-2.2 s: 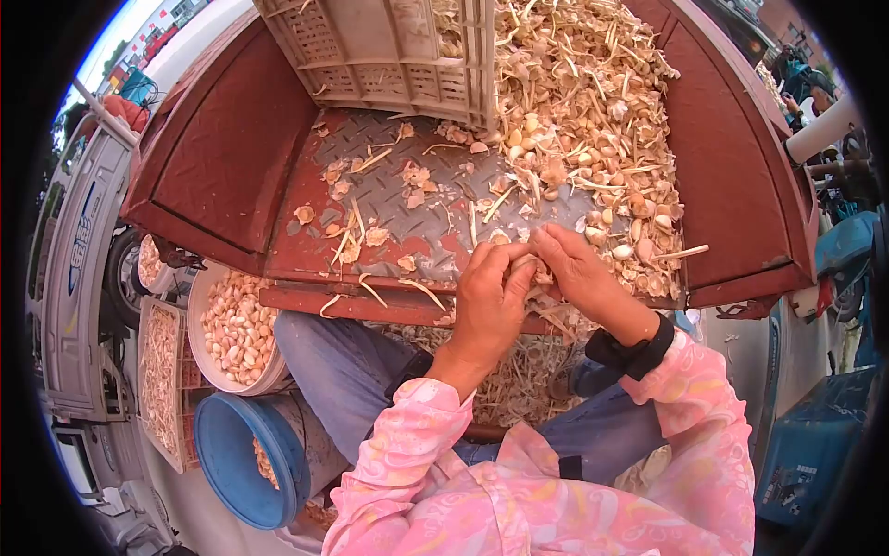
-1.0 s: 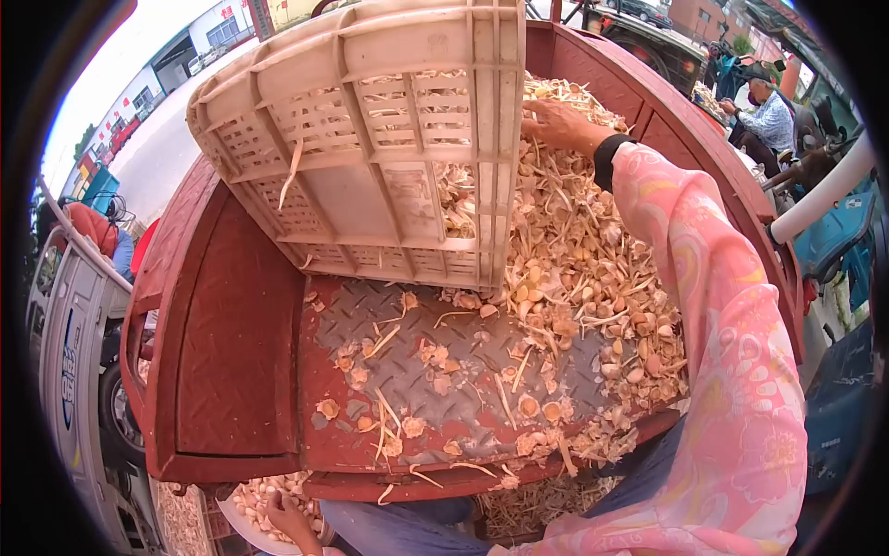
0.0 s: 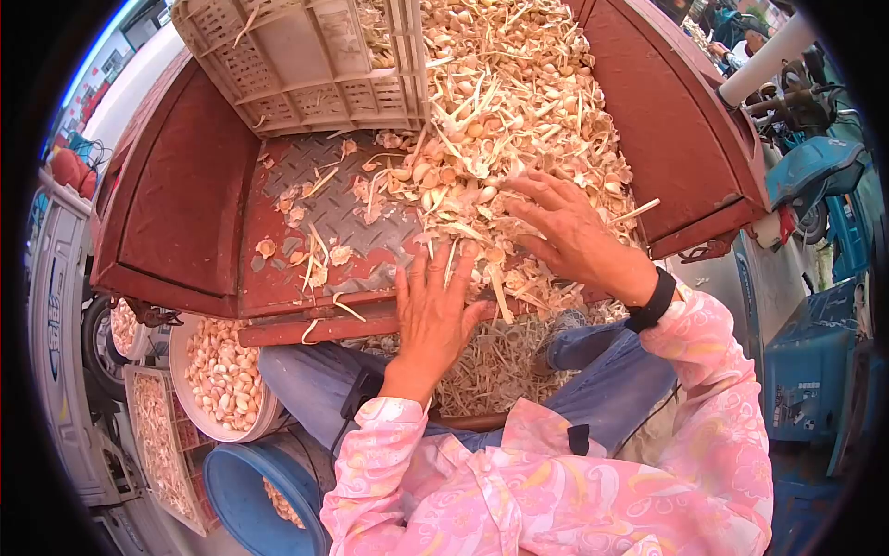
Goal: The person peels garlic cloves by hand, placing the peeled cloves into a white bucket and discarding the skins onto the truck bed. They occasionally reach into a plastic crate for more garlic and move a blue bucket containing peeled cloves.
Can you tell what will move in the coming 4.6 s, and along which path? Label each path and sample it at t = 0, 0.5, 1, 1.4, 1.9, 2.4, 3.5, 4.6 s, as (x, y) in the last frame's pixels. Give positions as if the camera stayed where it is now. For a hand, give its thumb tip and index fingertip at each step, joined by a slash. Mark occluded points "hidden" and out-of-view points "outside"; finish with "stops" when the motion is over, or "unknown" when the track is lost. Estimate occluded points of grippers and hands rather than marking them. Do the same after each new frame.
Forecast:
white garlic clove: hidden hidden (533, 248) (525, 273) hidden hidden hidden hidden
left hand: (476, 304)/(466, 257) (540, 259)/(540, 236) (523, 242)/(531, 247) (507, 261)/(527, 258) (679, 507)/(702, 496) (671, 452)/(690, 453) (212, 344)/(207, 334) (561, 250)/(560, 243)
right hand: (530, 236)/(515, 205) (567, 262)/(565, 246) (547, 255)/(542, 239) (545, 234)/(541, 221) (546, 246)/(545, 238) (554, 238)/(543, 229) (530, 227)/(522, 213) (592, 228)/(588, 216)

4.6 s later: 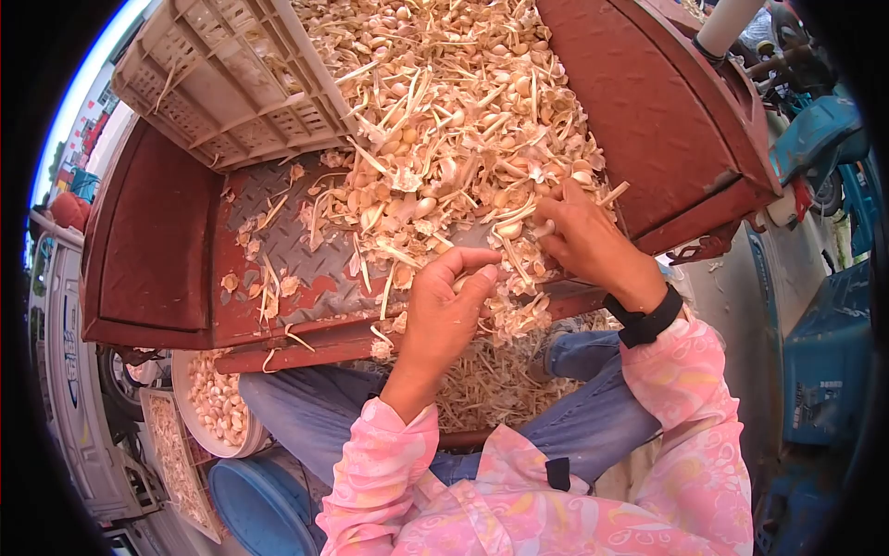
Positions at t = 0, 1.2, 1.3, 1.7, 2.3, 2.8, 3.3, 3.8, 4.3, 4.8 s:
pale garlic clove: (510, 229) (510, 229) (510, 229) (491, 238) (460, 253) (471, 275) (457, 273) (443, 271) hidden hidden
white garlic clove: hidden hidden hidden hidden hidden hidden hidden (455, 254) (463, 289) (530, 546)
left hand: (495, 268)/(499, 257) (230, 336)/(226, 311) (190, 359)/(186, 347) (385, 307)/(380, 281) (461, 255)/(462, 252) (446, 269)/(461, 271) (441, 275)/(452, 269) (469, 254)/(474, 258) (445, 281)/(466, 280) outside
right hand: (552, 231)/(544, 217) (526, 232)/(532, 228) (525, 226)/(531, 221) (502, 230)/(507, 217) (483, 227)/(501, 231) (511, 206)/(521, 208) (502, 240)/(499, 213) (482, 266)/(472, 246) (508, 236)/(502, 220) (495, 232)/(494, 222)

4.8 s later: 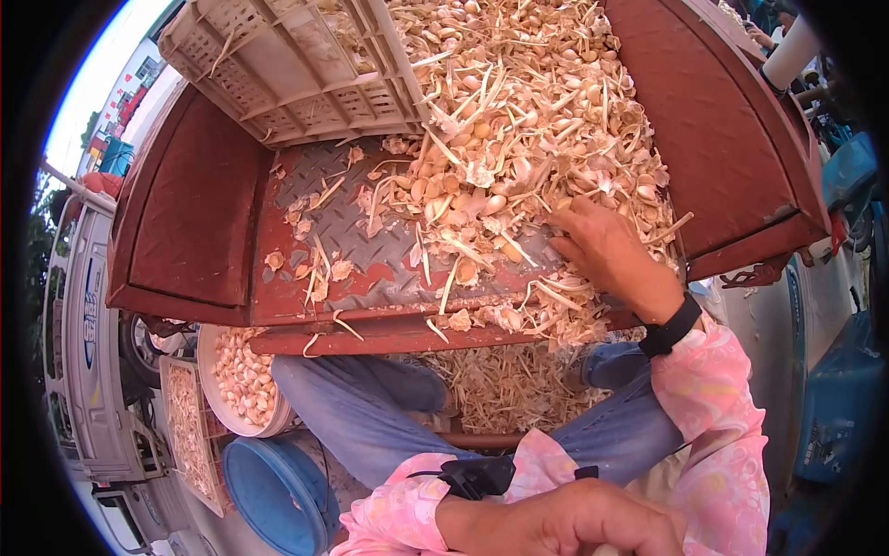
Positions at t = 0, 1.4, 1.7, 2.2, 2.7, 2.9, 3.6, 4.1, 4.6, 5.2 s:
yellowish garlic clove: hidden (502, 252) (499, 258) (509, 262) (525, 265) (534, 271) hidden hidden hidden (518, 319)
left hand: outside (225, 362)/(220, 357) (412, 296)/(409, 278) (502, 275)/(497, 268) (510, 278)/(506, 270) (521, 284)/(516, 278) (512, 297)/(505, 269) (542, 278)/(544, 261) (539, 258)/(544, 241) (509, 269)/(532, 281)
right hand: (564, 237)/(564, 227) (517, 257)/(520, 241) (512, 266)/(517, 247) (516, 271)/(522, 258) (530, 275)/(527, 259) (539, 281)/(534, 266) (574, 211)/(574, 196) (580, 220)/(593, 215) (591, 222)/(599, 217) (606, 222)/(614, 211)

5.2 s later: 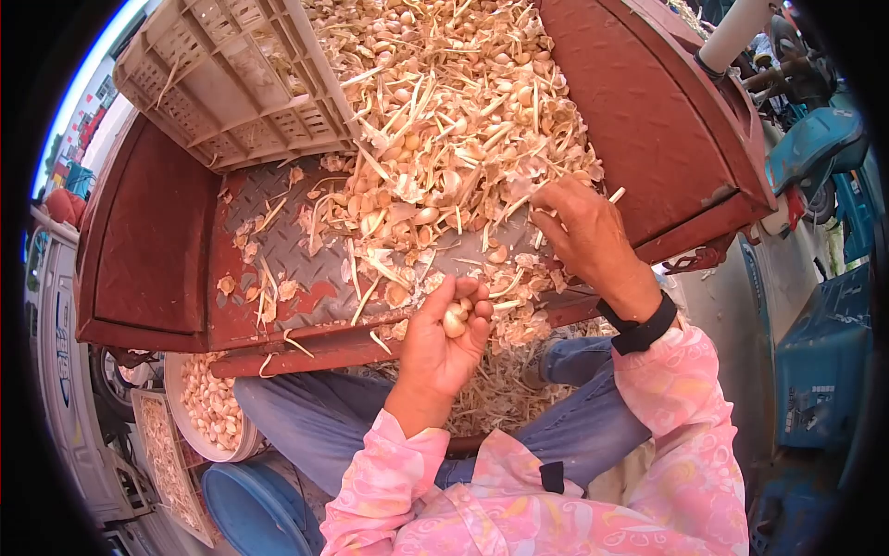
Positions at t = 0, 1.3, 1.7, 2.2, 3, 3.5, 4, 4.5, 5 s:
left hand: (442, 277)/(465, 286) (463, 263)/(468, 256) (482, 296)/(485, 287) (426, 278)/(446, 280) (244, 517)/(239, 513) (354, 349)/(345, 317) (451, 275)/(448, 249) (460, 299)/(455, 281) (288, 329)/(288, 299)
right hand: (535, 222)/(542, 210) (487, 270)/(482, 259) (502, 266)/(515, 260) (478, 260)/(482, 244) (520, 233)/(516, 217) (527, 245)/(527, 232) (478, 269)/(482, 237) (456, 261)/(469, 304) (452, 307)/(454, 278)

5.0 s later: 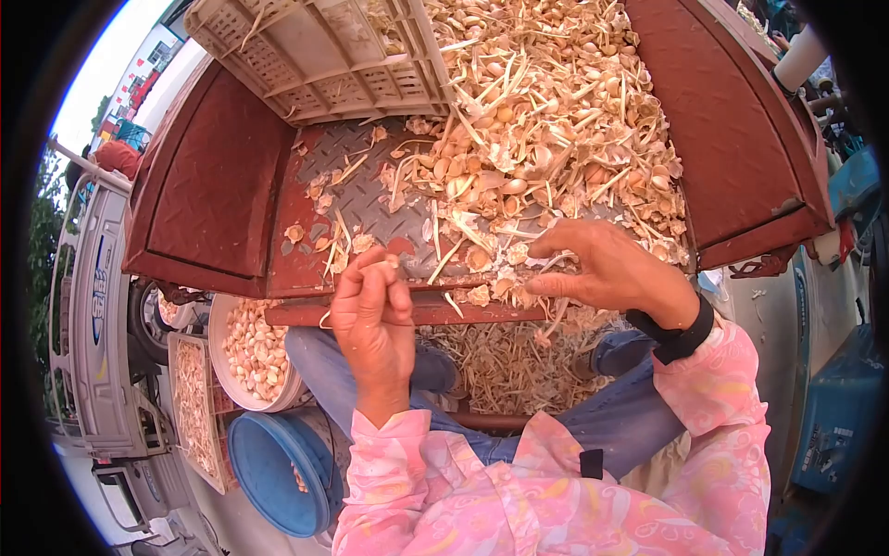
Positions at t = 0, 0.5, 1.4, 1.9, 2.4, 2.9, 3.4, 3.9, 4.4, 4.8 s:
pinkish white garlic clove: hidden (513, 220) (486, 249) hidden hidden hidden hidden hidden hidden hidden
cream garlic clove: hidden hidden hidden hidden hidden hidden (467, 236) (463, 242) (453, 260) (461, 269)
left hand: (372, 275)/(374, 246) (412, 243)/(412, 215) (468, 231)/(487, 229) (484, 249)/(504, 242) (234, 324)/(233, 316) (496, 217)/(498, 203) (457, 230)/(470, 214) (447, 240)/(459, 229) (468, 243)/(473, 226) (480, 256)/(487, 238)
right hand: (540, 275)/(543, 248) (540, 231)/(538, 216) (509, 233)/(515, 219) (493, 225)/(509, 223) (510, 215)/(489, 200) (542, 207)/(539, 205) (513, 212)/(508, 209) (494, 229)/(488, 220) (489, 248)/(485, 238) (498, 249)/(502, 236)

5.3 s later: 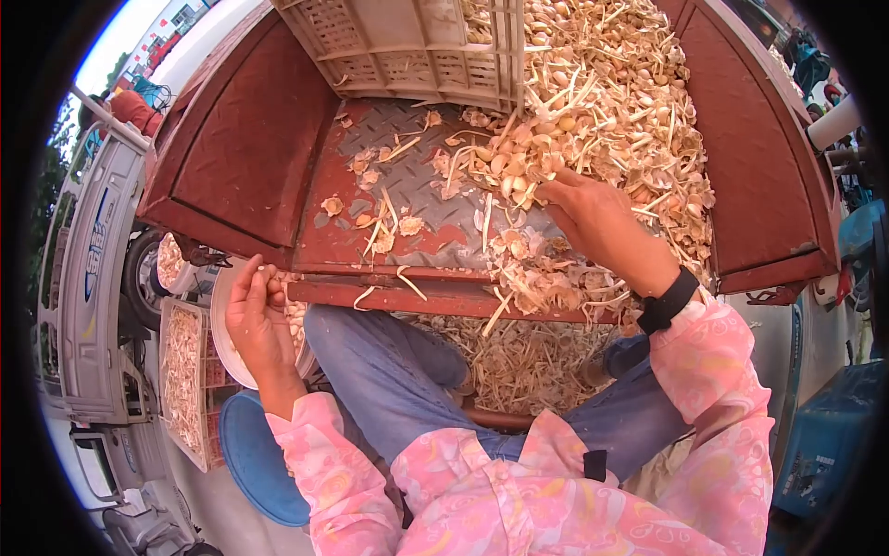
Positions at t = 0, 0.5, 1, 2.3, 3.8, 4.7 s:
cream garlic clove: hidden (520, 199) (539, 231) (527, 253) (520, 251) (530, 281)
pale garlic clove: hidden hidden hidden hidden (553, 235) (548, 263)
left hand: (256, 276)/(256, 256) (478, 212)/(483, 196) (539, 239)/(537, 228) (510, 253)/(516, 239) (555, 241)/(550, 225) (551, 273)/(541, 231)
right hand: (558, 207)/(552, 198) (558, 220)/(551, 206) (555, 232)/(561, 227) (564, 221)/(556, 209) (576, 238)/(572, 224) (576, 242)/(577, 235)

